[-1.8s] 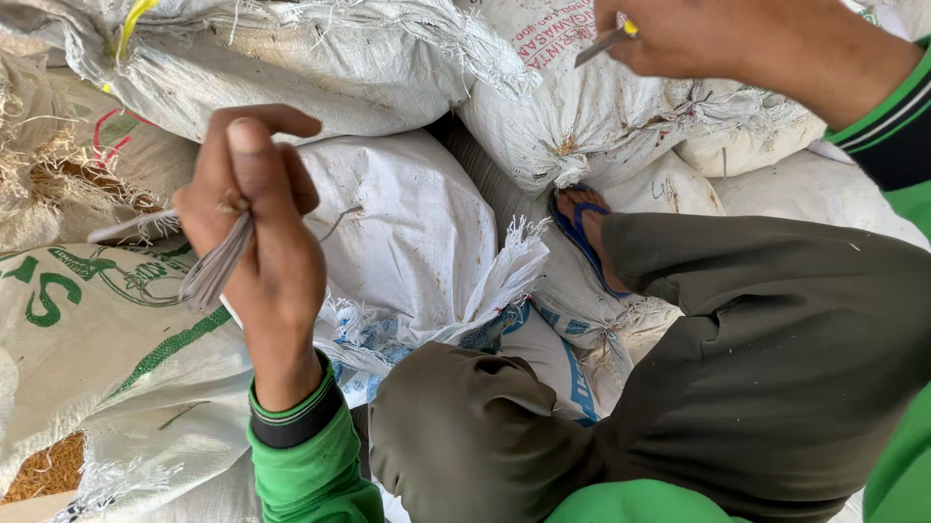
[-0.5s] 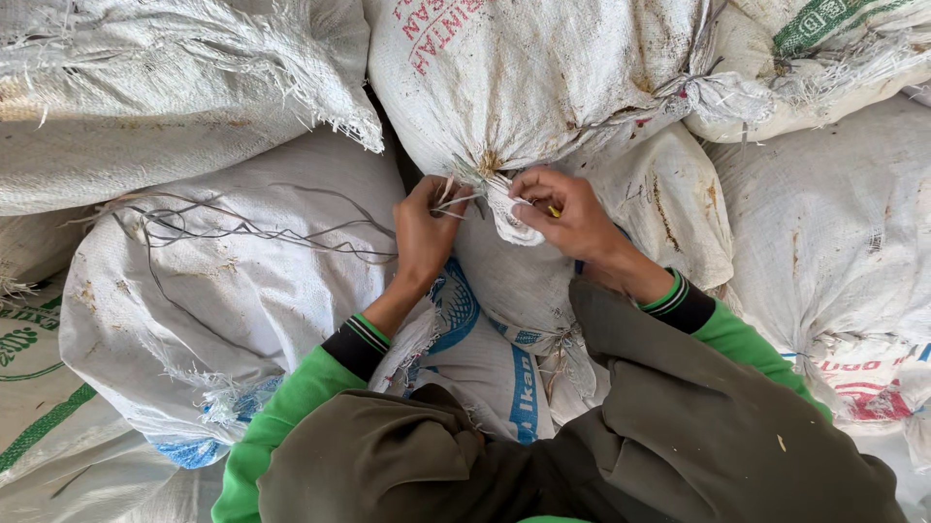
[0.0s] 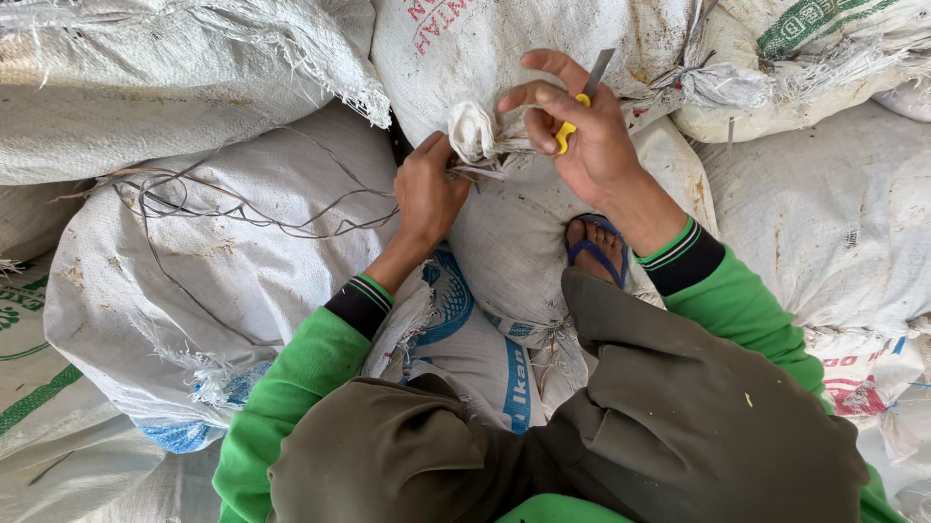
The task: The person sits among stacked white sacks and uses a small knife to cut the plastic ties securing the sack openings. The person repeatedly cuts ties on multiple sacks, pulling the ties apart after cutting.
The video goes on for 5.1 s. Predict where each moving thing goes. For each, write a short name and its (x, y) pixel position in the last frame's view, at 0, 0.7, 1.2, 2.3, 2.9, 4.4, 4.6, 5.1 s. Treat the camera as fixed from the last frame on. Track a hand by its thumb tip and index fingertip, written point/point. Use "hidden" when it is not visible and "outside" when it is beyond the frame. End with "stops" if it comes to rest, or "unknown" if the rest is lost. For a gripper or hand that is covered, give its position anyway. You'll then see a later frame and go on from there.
small yellow utility knife: (583, 100) (495, 153) (517, 175) (478, 188) (477, 187) hidden (726, 125) (681, 127)
bundle of grey plastic ties: (451, 171) (422, 143) (429, 138) (409, 168) (377, 150) (371, 195) (383, 191) (445, 175)
white sack with red lettering: (524, 51) (526, 56) (521, 60) (504, 84) (499, 87) (518, 76) (521, 59) (566, 58)
left hand: (468, 162)/(459, 147) (449, 146)/(456, 142) (464, 139)/(454, 145) (441, 176)/(442, 169) (423, 166)/(427, 162) (420, 187)/(413, 172) (424, 185)/(422, 165) (483, 142)/(438, 165)
right hand: (544, 108)/(529, 83) (470, 142)/(471, 136) (484, 183)/(485, 175) (471, 198)/(482, 200) (468, 191)/(471, 193) (660, 90)/(680, 72) (684, 116)/(690, 110) (679, 97)/(686, 94)

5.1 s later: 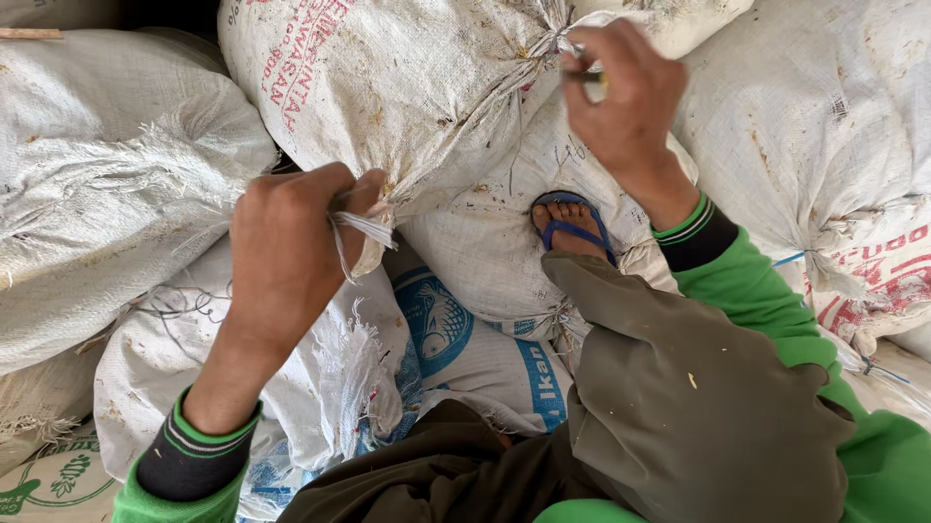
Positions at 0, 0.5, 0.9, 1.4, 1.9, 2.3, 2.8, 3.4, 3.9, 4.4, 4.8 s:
small yellow utility knife: (592, 77) (561, 70) (541, 65) (527, 48) (585, 49) (643, 55) (733, 80) (564, 40) (502, 169) (532, 63) (520, 51)
bundle of grey plastic ties: (354, 227) (371, 267) (361, 265) (368, 251) (295, 254) (420, 147) (404, 89) (419, 55) (382, 110) (371, 119) (370, 124)
white sack with red lettering: (400, 84) (390, 84) (391, 96) (383, 73) (392, 82) (398, 49) (368, 56) (365, 64) (369, 48) (364, 54) (361, 55)
left hand: (375, 184)/(345, 220) (400, 223)/(371, 258) (395, 221)/(352, 266) (392, 207)/(359, 253) (334, 210)/(318, 250) (437, 120)/(412, 142) (477, 70)/(479, 61) (409, 45)/(417, 41) (475, 90)/(458, 86) (461, 100)/(461, 100) (460, 102)/(459, 104)
right hand: (577, 51)/(580, 45) (524, 75)/(522, 66) (529, 62)/(527, 57) (521, 49)/(521, 48) (556, 48)/(555, 47) (610, 78)/(628, 82) (752, 39)/(730, 67) (527, 47)/(536, 35) (493, 146)/(492, 133) (497, 63)/(499, 61) (499, 53)/(498, 60)

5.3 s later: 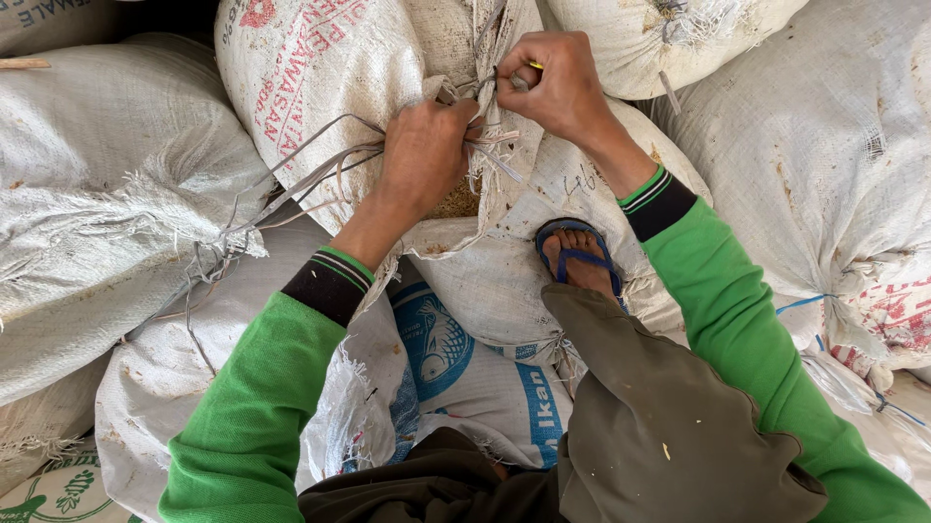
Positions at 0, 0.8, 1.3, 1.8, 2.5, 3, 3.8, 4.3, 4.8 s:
small yellow utility knife: (532, 65) (661, 135) (760, 190) (703, 49) (601, 37) (705, 215) (911, 301) (650, 218) (596, 210)
bundle of grey plastic ties: (377, 147) (401, 150) (473, 123) (359, 123) (452, 59) (321, 115) (511, 141) (563, 165) (340, 131)
white sack with red lettering: (364, 76) (376, 74) (382, 69) (375, 68) (364, 94) (387, 105) (395, 117) (272, 240) (272, 240)
left hand: (458, 135)/(467, 129) (510, 119)/(516, 115) (482, 114)/(499, 119) (442, 92)/(445, 79) (443, 39)/(440, 34) outside (477, 122)/(489, 106) (546, 197)/(573, 197) (357, 130)/(396, 158)
right hand: (503, 84)/(508, 86) (619, 17)/(631, 47) (706, 167)/(710, 199) (655, 15)/(643, 17) (570, 60)/(591, 67) (668, 196)/(696, 212) (914, 253)/(911, 274) (577, 226)/(586, 218) (772, 118)/(742, 100)

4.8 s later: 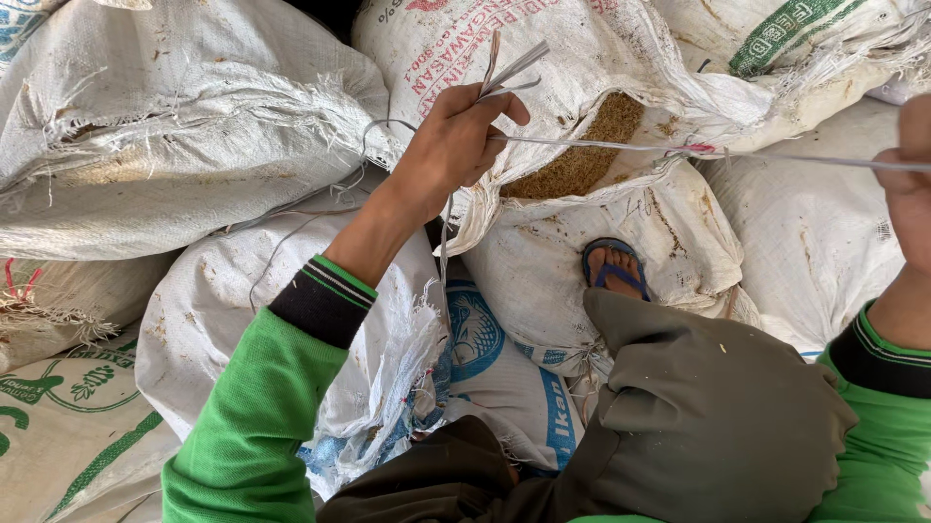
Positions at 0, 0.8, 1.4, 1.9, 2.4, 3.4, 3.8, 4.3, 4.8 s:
small yellow utility knife: (701, 184) (637, 140) (622, 138) (564, 164) (553, 177) (755, 115) (859, 21) outside outside
bundle of grey plastic ties: (487, 90) (524, 92) (457, 57) (467, 152) (451, 145) (405, 128) hidden outside hidden
left hand: (502, 92)/(522, 125) (536, 85)/(602, 76) (469, 43)/(489, 76) (494, 176)/(449, 167) unknown
right hand: (846, 141)/(817, 131) (585, 187)/(553, 137) (564, 154)/(549, 144) (544, 171)/(551, 111) (528, 188)/(534, 168) (689, 131)/(683, 120) outside outside outside

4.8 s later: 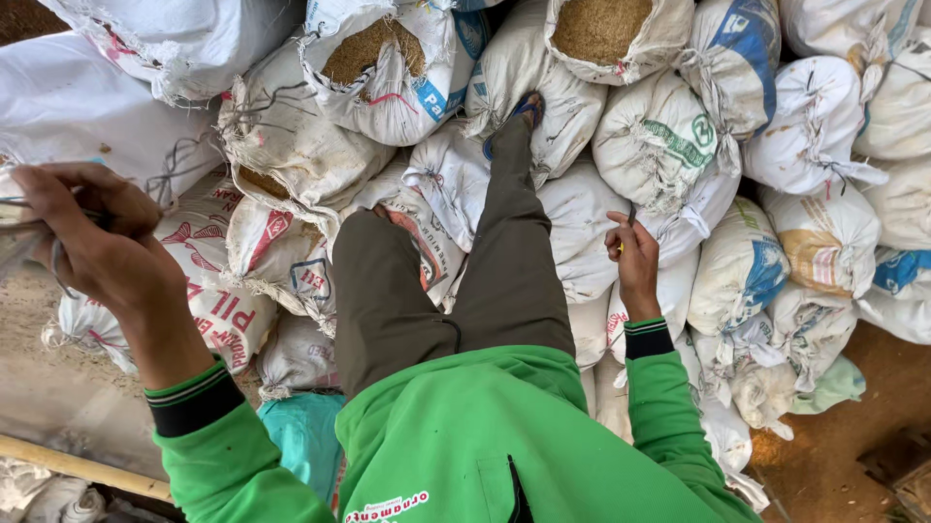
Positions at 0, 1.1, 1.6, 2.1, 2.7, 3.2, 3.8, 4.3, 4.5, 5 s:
small yellow utility knife: (627, 232) (524, 204) (598, 180) (566, 171) (538, 153) (531, 157) (535, 163) (548, 160) (549, 161) (540, 146)
bundle of grey plastic ties: (29, 211) (467, 164) (512, 156) (540, 175) (508, 135) (510, 146) (509, 145) (498, 154) (526, 138) (521, 120)
stained white sack with small blue print: (531, 87) (531, 87) (531, 87) (531, 87) (522, 95) (523, 99) (523, 101) (519, 100) (519, 101) (512, 93)
left hand: (34, 184)/(118, 200) (485, 169)/(460, 178) (515, 165)/(507, 155) (540, 175)/(555, 151) (522, 121)/(525, 128) (516, 145)/(526, 149) (518, 144)/(529, 143) (521, 142)/(521, 143) (532, 140)/(539, 130) (525, 133)/(521, 135)
right hand: (623, 221)/(608, 214) (515, 199)/(525, 195) (587, 166)/(579, 169) (565, 161)/(558, 161) (539, 157)/(532, 150) (533, 143)/(538, 137) (533, 150)/(529, 150) (543, 140)/(541, 137) (543, 139)/(541, 136) (538, 149)/(531, 145)

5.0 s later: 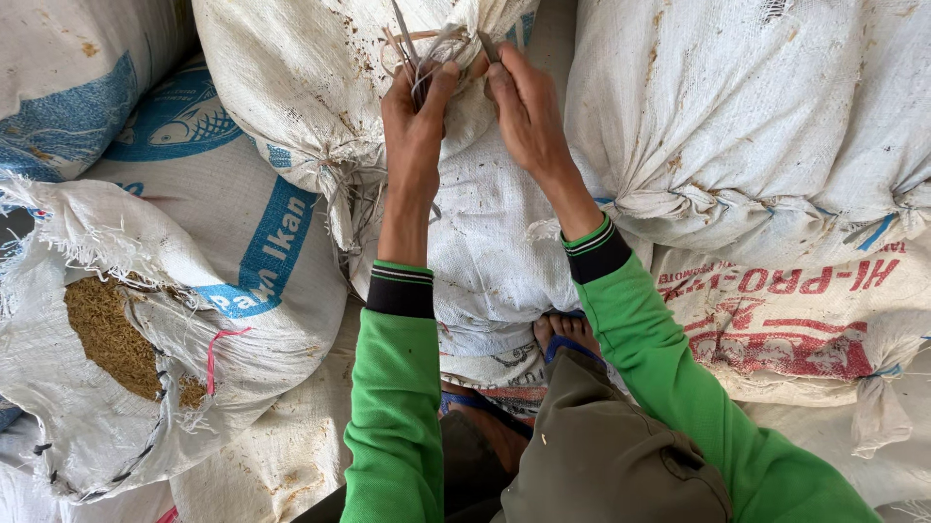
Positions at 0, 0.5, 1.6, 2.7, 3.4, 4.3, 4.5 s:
small yellow utility knife: (492, 54) (505, 96) (496, 105) (475, 128) (487, 161) (520, 130) (516, 141)
bundle of grey plastic ties: (419, 73) (437, 86) (429, 135) (469, 217) (416, 173) (422, 155) (425, 160)
stained white sack with small blue print: (349, 76) (350, 79) (351, 92) (395, 99) (410, 92) stops
left hand: (449, 75)/(455, 84) (466, 89)/(473, 94) (435, 133)/(410, 101) (463, 207)/(457, 195) (419, 157)/(429, 154) (441, 131)/(452, 143) (448, 141)/(450, 139)
right hand: (494, 63)/(481, 74) (482, 84)/(481, 95) (454, 83)/(457, 84) (449, 149)/(451, 147) (457, 165)/(455, 136) (487, 129)/(498, 138) (482, 149)/(493, 157)

